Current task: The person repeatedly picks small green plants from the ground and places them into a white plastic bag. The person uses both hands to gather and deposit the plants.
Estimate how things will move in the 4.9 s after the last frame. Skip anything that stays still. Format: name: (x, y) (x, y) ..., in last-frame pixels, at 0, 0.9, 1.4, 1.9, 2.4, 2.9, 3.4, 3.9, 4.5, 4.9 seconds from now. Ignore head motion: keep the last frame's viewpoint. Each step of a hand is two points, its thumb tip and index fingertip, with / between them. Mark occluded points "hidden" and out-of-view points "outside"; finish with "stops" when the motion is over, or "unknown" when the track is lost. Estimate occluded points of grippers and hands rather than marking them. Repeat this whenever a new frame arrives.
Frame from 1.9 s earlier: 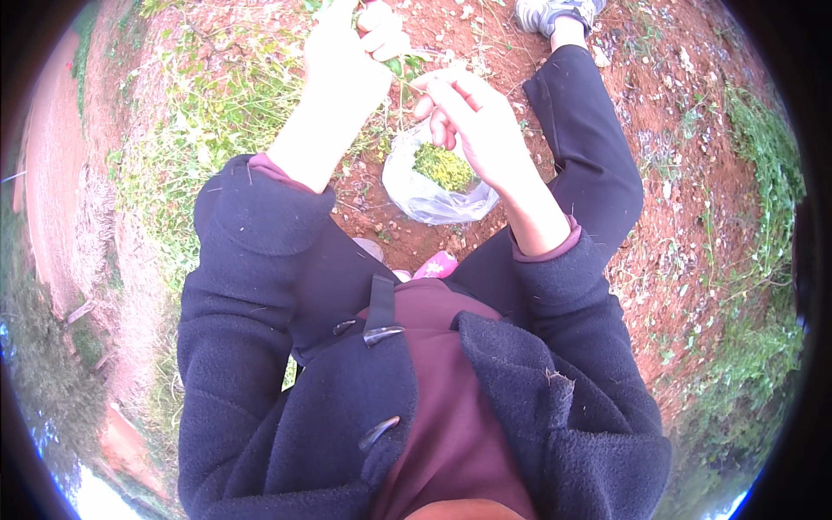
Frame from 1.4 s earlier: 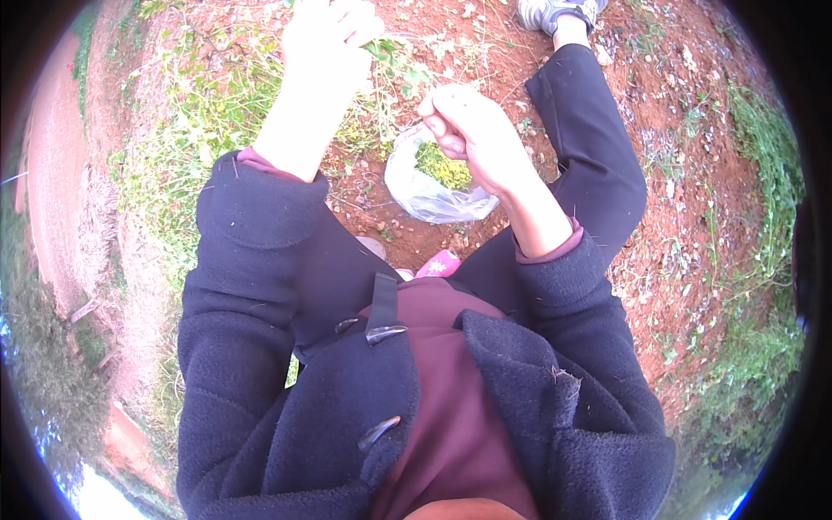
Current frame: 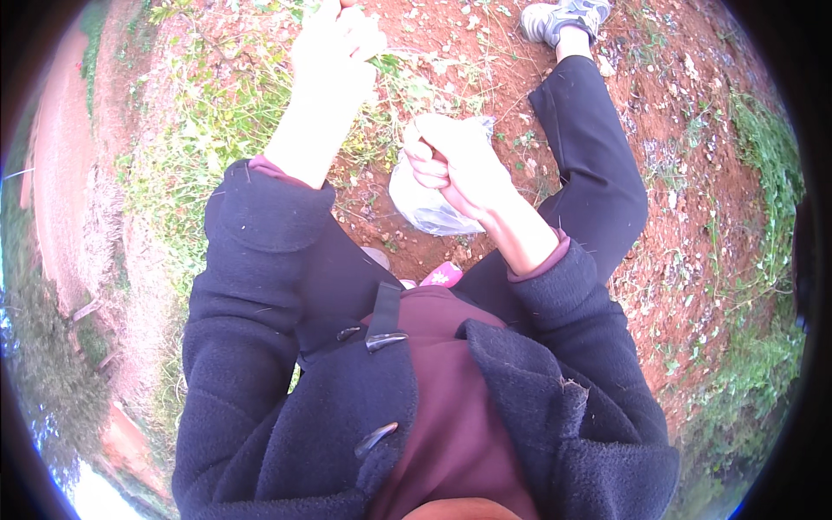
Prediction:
bunch of leafy green stems: (372, 60) (378, 59) (380, 74) (431, 64) (363, 52) (363, 59) (361, 64) (326, 56) (330, 64) (329, 67)
handful of small yellow-green flower buds: hidden hidden hidden hidden hidden hidden hidden hidden (463, 126) (454, 141)
left hand: outside/(338, 7) outside/(338, 1) (373, 10)/(398, 20) (461, 60)/(473, 61) (352, 3)/outside (343, 5)/(359, 1) (337, 2)/(352, 0) outside outside outside
right hand: (423, 123)/(425, 156) (417, 131)/(410, 155) (457, 99)/(437, 122) (471, 86)/(453, 105) (470, 101)/(449, 115) (442, 106)/(415, 123) (427, 131)/(420, 151) (507, 79)/(486, 90) (467, 98)/(436, 124) (455, 112)/(438, 139)

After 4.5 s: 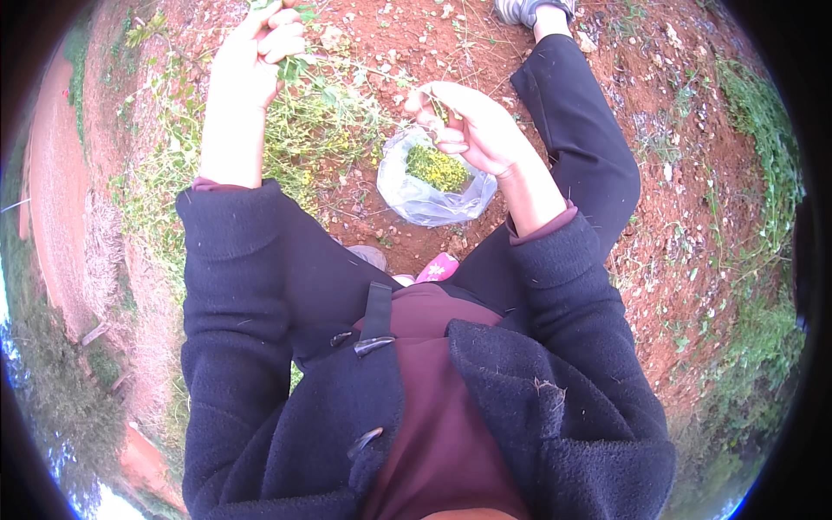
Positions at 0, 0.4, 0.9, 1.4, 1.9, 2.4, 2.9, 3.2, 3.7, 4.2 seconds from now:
bunch of leafy green stems: (299, 65) (297, 67) (336, 39) (319, 67) (311, 71) (303, 68) (333, 76) (327, 76) (316, 72) (327, 83)
handful of small yellow-green flower buds: (438, 112) (430, 127) (431, 125) (420, 128) (417, 138) (416, 140) (415, 142) (416, 148) (416, 149) (436, 129)
left hand: (269, 4)/outside outside (300, 4)/(323, 1) outside/(267, 31) (261, 2)/(275, 9) (253, 4)/(265, 19) outside/(314, 9) outside/(297, 8) outside/(268, 21) outside/(309, 7)
right hand: (440, 83)/(411, 112) (428, 98)/(414, 127) (421, 97)/(422, 121) (410, 108)/(407, 132) (409, 121)/(417, 147) (436, 83)/(417, 106) (409, 105)/(390, 145) (403, 124)/(403, 149) (406, 133)/(415, 157) (426, 99)/(412, 122)

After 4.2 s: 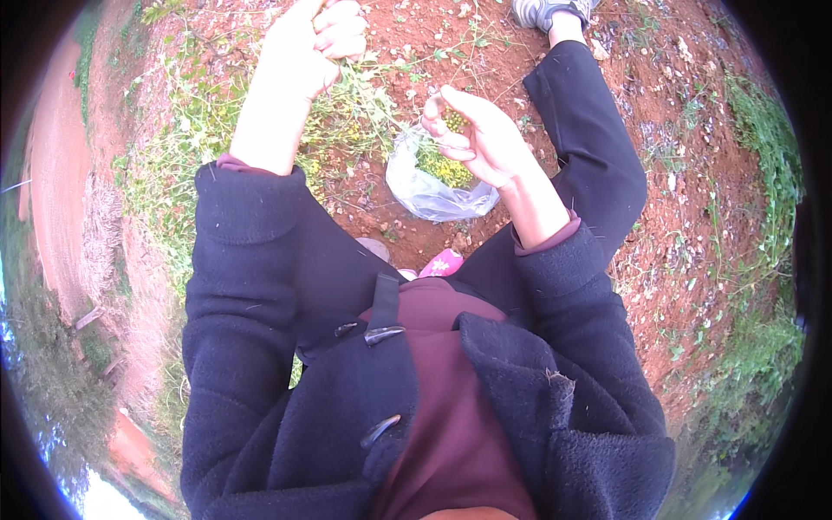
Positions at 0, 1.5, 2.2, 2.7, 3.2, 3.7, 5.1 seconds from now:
bunch of leafy green stems: (348, 70) (387, 88) (389, 90) (343, 64) (327, 63) (352, 66) (51, 237)
handful of small yellow-green flower buds: (454, 123) (437, 147) (445, 132) hidden hidden hidden hidden
left hand: outside outside/(398, 9) (395, 5)/(412, 21) outside outside outside (13, 243)/(20, 221)
right hand: (446, 93)/(430, 114) (421, 108)/(413, 131) (424, 108)/(426, 130) (436, 123)/(435, 143) (440, 127)/(430, 118) (411, 124)/(410, 143) (449, 96)/(437, 105)

